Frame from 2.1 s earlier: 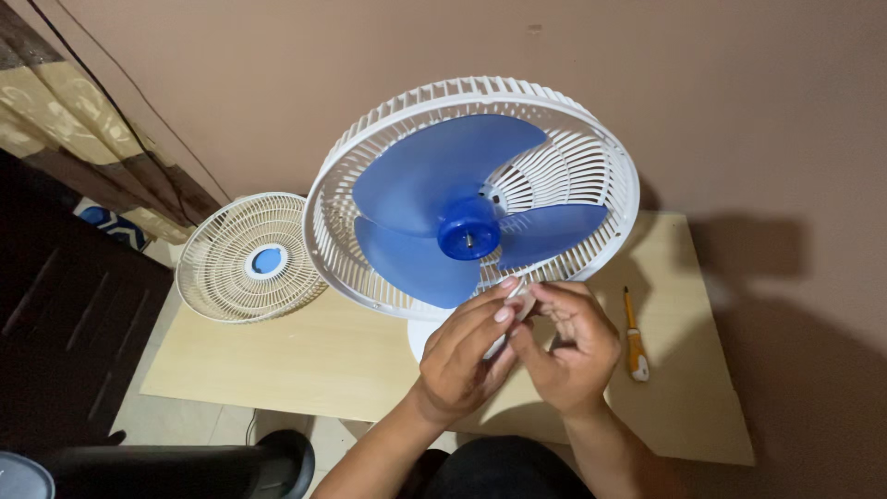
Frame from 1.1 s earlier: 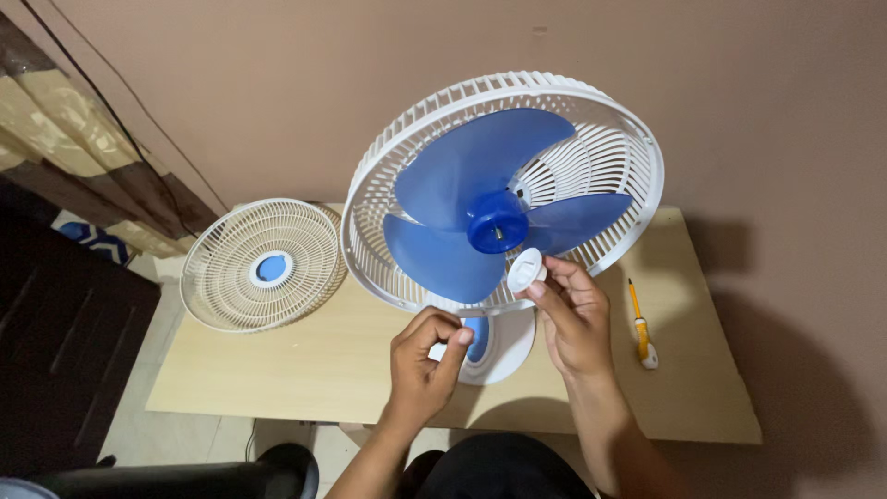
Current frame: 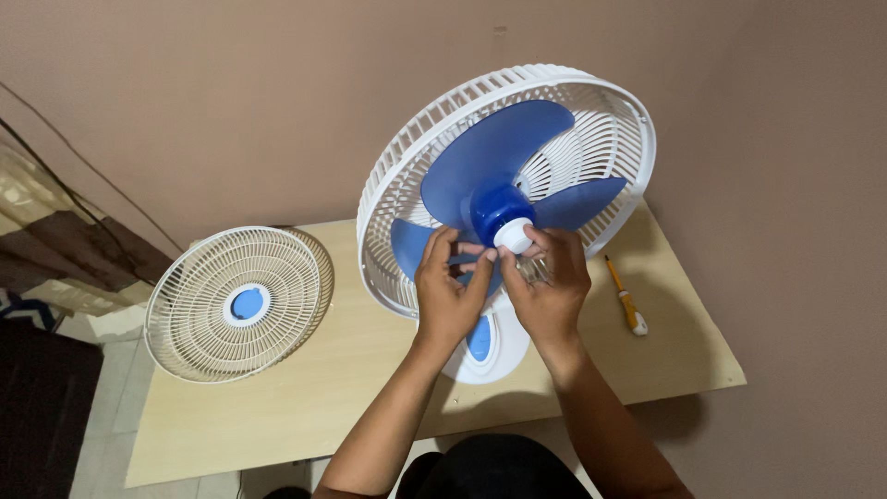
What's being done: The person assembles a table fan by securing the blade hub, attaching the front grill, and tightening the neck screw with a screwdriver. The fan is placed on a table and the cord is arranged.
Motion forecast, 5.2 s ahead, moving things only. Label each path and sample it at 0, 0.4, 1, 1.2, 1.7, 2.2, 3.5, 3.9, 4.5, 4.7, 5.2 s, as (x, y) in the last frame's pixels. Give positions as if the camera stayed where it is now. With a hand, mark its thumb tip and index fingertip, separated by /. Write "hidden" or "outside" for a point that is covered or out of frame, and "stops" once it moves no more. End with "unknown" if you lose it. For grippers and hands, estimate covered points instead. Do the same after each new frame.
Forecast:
right hand: (506, 250)/(528, 230) (508, 249)/(533, 228) (506, 245)/(523, 233) (507, 245)/(542, 223) (510, 239)/(529, 234) (510, 240)/(530, 229) (517, 234)/(527, 220) (513, 235)/(525, 237) (524, 229)/(515, 265) (527, 231)/(538, 228) (512, 245)/(522, 222)

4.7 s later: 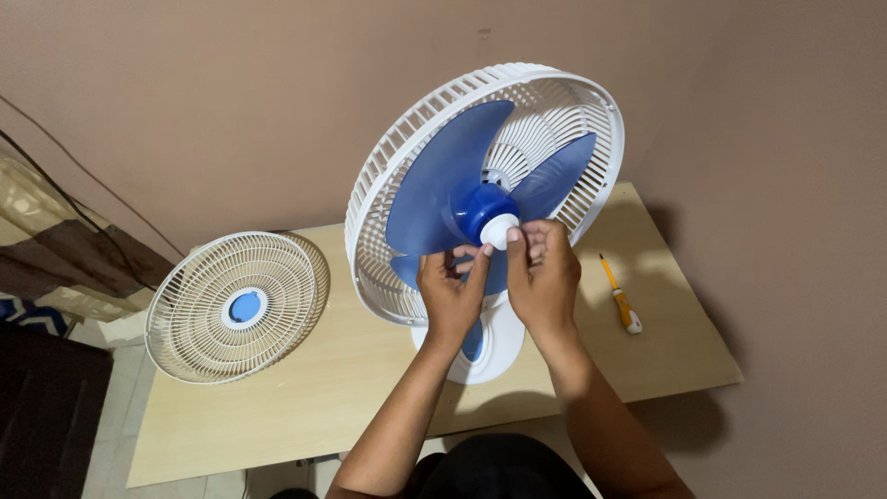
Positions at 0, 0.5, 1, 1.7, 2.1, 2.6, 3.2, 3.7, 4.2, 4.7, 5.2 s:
right hand: (512, 232)/(524, 229) (497, 246)/(506, 223) (491, 231)/(509, 225) (494, 241)/(511, 232) (496, 252)/(511, 227) (496, 240)/(514, 223) (495, 247)/(508, 224) (493, 248)/(498, 223) (497, 252)/(500, 227) (495, 252)/(497, 234) (495, 247)/(504, 226)

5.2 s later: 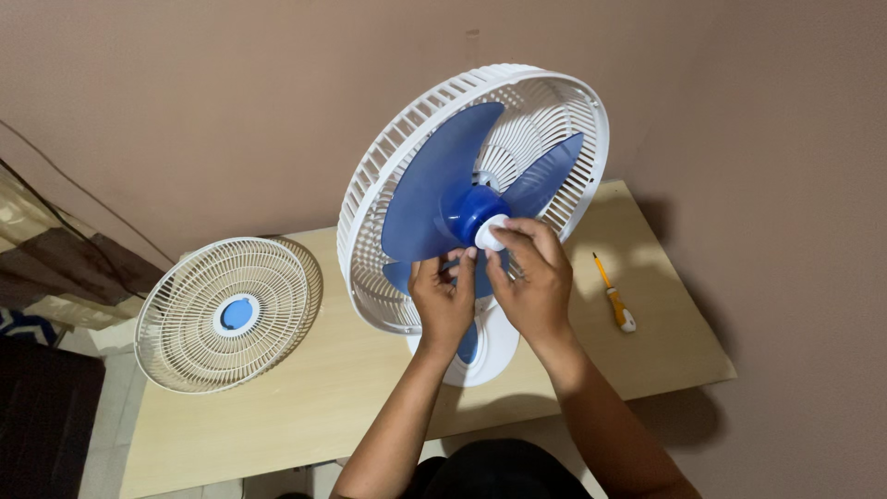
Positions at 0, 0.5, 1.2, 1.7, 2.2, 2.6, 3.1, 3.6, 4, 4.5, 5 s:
right hand: (490, 252)/(500, 231) (490, 246)/(497, 223) (489, 243)/(509, 243) (483, 240)/(502, 229) (482, 248)/(495, 230) (484, 247)/(496, 227) (484, 248)/(497, 227) (480, 248)/(504, 222) (482, 245)/(496, 221) (472, 256)/(503, 227) (477, 247)/(503, 233)

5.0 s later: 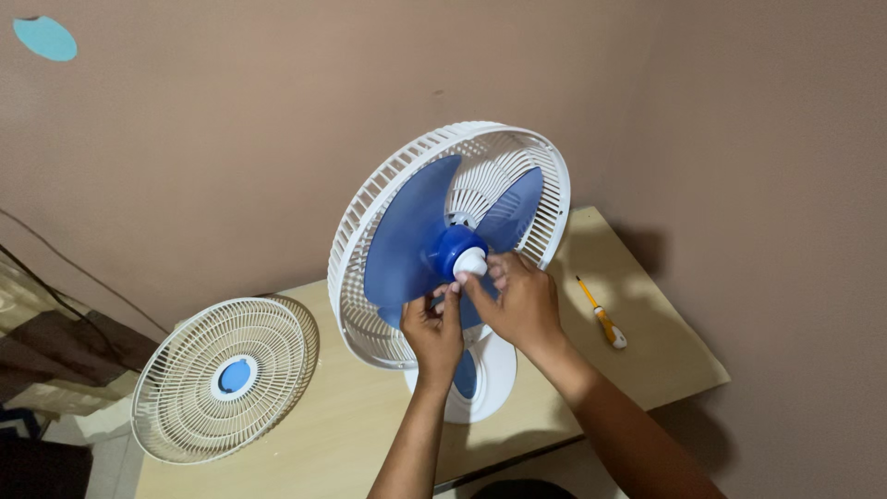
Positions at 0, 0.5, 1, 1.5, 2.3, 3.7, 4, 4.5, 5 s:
right hand: (466, 277)/(488, 262) (468, 274)/(486, 262) (468, 270)/(489, 265) (474, 269)/(491, 267) (477, 260)/(473, 291) (473, 282)/(482, 256) (471, 260)/(490, 285) (476, 278)/(478, 260) (466, 271)/(490, 261)

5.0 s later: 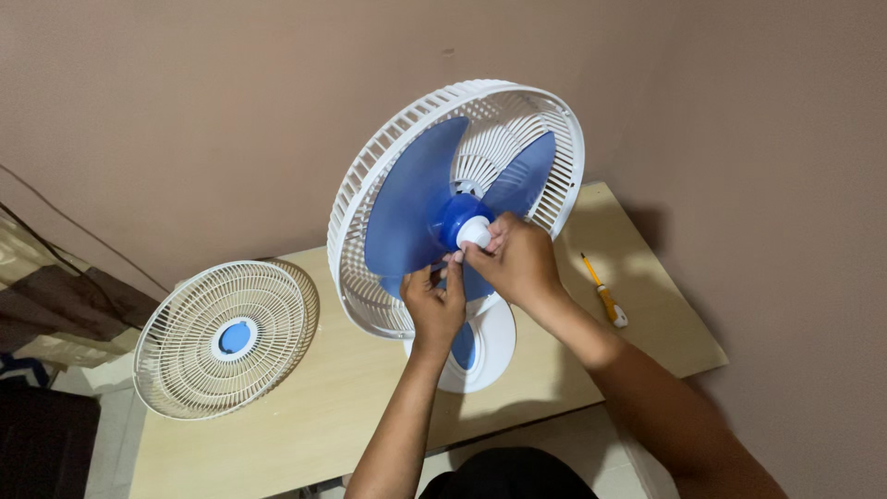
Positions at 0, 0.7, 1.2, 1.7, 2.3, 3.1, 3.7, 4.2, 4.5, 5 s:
right hand: (465, 245)/(490, 235) (470, 240)/(470, 261) (472, 232)/(478, 253) (476, 256)/(486, 242) (478, 225)/(460, 261) (468, 255)/(483, 253) (470, 227)/(468, 263) (460, 248)/(489, 257) (472, 259)/(478, 258) (463, 251)/(494, 244)

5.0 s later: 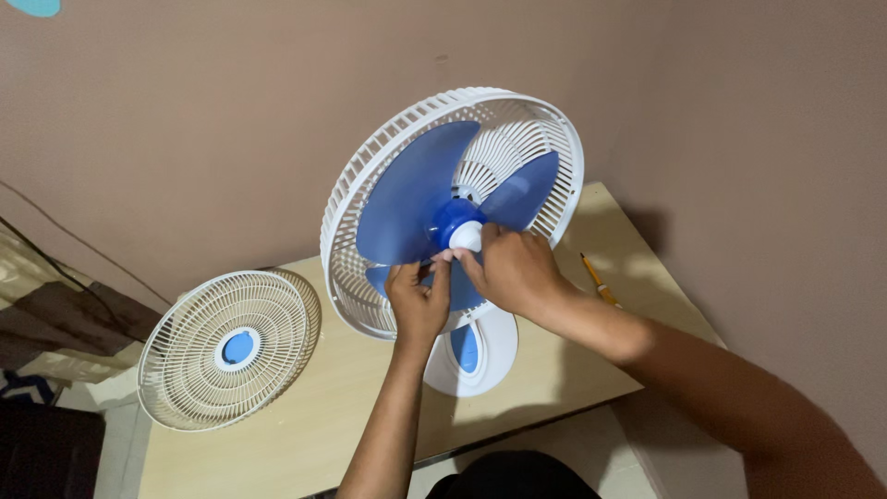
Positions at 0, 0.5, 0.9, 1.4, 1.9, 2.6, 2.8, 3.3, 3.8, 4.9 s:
white table fan: (452, 216) (452, 216) (452, 216) (452, 216) (452, 216) (474, 224) (471, 222) (451, 221) (440, 216) (450, 207)
left hand: (446, 254)/(441, 248) (447, 258)/(440, 252) (448, 262)/(440, 258) (445, 262)/(428, 246) (365, 334)/(305, 342) (373, 318)/(363, 300) (421, 342)/(397, 312) (482, 274)/(465, 261) (478, 267)/(462, 255) (477, 283)/(466, 270)
right hand: (462, 253)/(493, 246) (461, 233)/(467, 264) (459, 247)/(481, 270) (463, 258)/(476, 280) (600, 220)/(626, 199) (588, 240)/(583, 222) (579, 241)/(571, 220) (563, 241)/(548, 243) (554, 234)/(540, 235) (564, 242)/(548, 233)

